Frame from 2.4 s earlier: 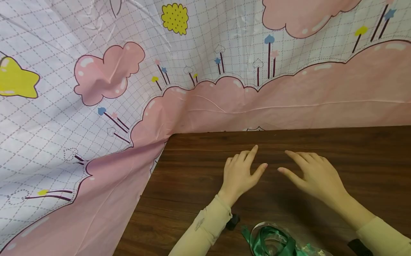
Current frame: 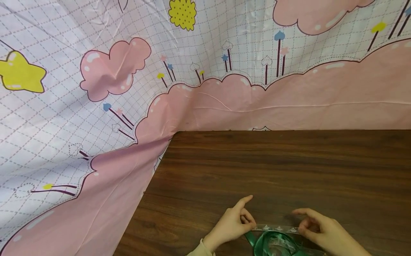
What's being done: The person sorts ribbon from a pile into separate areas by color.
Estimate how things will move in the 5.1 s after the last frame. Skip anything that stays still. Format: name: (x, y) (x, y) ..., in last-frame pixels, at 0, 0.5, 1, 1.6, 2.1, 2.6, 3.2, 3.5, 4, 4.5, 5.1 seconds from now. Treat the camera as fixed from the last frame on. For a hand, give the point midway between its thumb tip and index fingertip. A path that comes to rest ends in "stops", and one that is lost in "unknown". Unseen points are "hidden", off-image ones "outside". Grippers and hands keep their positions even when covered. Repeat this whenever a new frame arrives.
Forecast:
sheer ribbon with white motifs: (279, 228) (291, 205) (297, 177) (294, 158) (290, 154) (290, 158) stops
left hand: (256, 208) (242, 180) (224, 157) (216, 148) (218, 145) (220, 148) (218, 149) (215, 142) (221, 142) (236, 155) (260, 173)
right hand: (296, 219) (315, 197) (335, 172) (362, 154) (357, 150) (354, 153) (361, 148) (361, 140) (339, 144) (313, 162) (297, 181)

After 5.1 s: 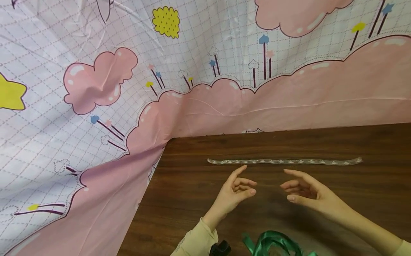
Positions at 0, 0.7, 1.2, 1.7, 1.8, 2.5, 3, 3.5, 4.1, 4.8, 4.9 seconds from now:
green satin ribbon: (274, 235) (274, 235) (274, 235) (274, 235) (274, 238) (277, 229) (279, 221) (282, 211) (284, 201) (285, 192) (285, 192)
left hand: (253, 176) (259, 197) (262, 210) (264, 218) (264, 218) (259, 213) (251, 202) (238, 192) (224, 182) (215, 176) (214, 175)
right hand: (289, 182) (284, 201) (281, 213) (280, 218) (280, 217) (285, 207) (293, 204) (307, 193) (325, 183) (342, 175) (344, 174)

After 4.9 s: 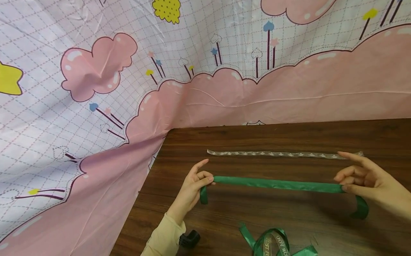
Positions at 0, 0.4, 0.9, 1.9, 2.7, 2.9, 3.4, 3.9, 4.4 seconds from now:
green satin ribbon: (284, 185) (286, 181) (288, 179) (289, 172) (287, 166) (287, 163) (287, 167) (288, 172) (289, 173)
left hand: (213, 167) (210, 165) (207, 163) (200, 158) (199, 152) (199, 150) (200, 154) (205, 158) (199, 154)
right hand: (344, 169) (352, 166) (362, 163) (374, 158) (374, 153) (374, 151) (373, 153) (371, 155) (384, 148)

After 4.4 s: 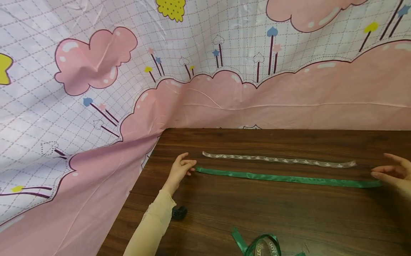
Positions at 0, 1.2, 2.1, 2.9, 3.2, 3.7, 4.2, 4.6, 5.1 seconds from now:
left hand: (195, 156) (220, 164) (244, 182) (255, 201) (255, 208) (258, 221) (257, 226) (258, 228) (258, 219)
right hand: (377, 158) (326, 171) (290, 186) (281, 203) (278, 209) (275, 218) (274, 223) (275, 216) (280, 214)

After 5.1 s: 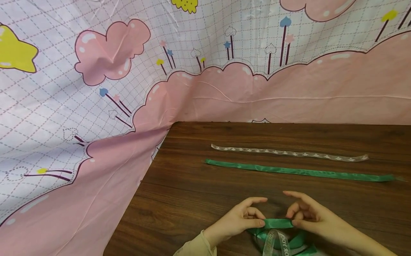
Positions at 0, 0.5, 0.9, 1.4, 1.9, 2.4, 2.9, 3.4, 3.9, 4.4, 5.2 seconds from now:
green satin ribbon: (278, 223) (281, 214) (283, 210) (284, 199) (288, 191) (294, 183) (302, 177) (303, 174) (302, 170) (299, 170) (298, 173)
left hand: (267, 209) (259, 198) (249, 188) (237, 179) (231, 173) (224, 167) (222, 161) (218, 157) (215, 154) stops
right hand: (290, 205) (298, 200) (307, 198) (326, 187) (350, 178) (372, 172) (393, 166) (402, 165) (402, 162) (398, 161) (394, 164)

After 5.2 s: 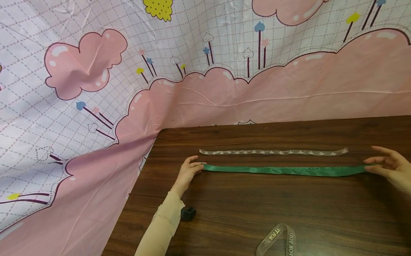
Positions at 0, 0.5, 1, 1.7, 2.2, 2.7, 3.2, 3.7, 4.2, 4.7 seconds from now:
left hand: (203, 159) (197, 155) (200, 151) (216, 155) (230, 164) (244, 179) (249, 202) (257, 217) (263, 226) (260, 223)
right hand: (368, 156) (380, 146) (369, 147) (340, 157) (319, 170) (302, 187) (292, 199) (287, 205) (282, 211) (286, 209)

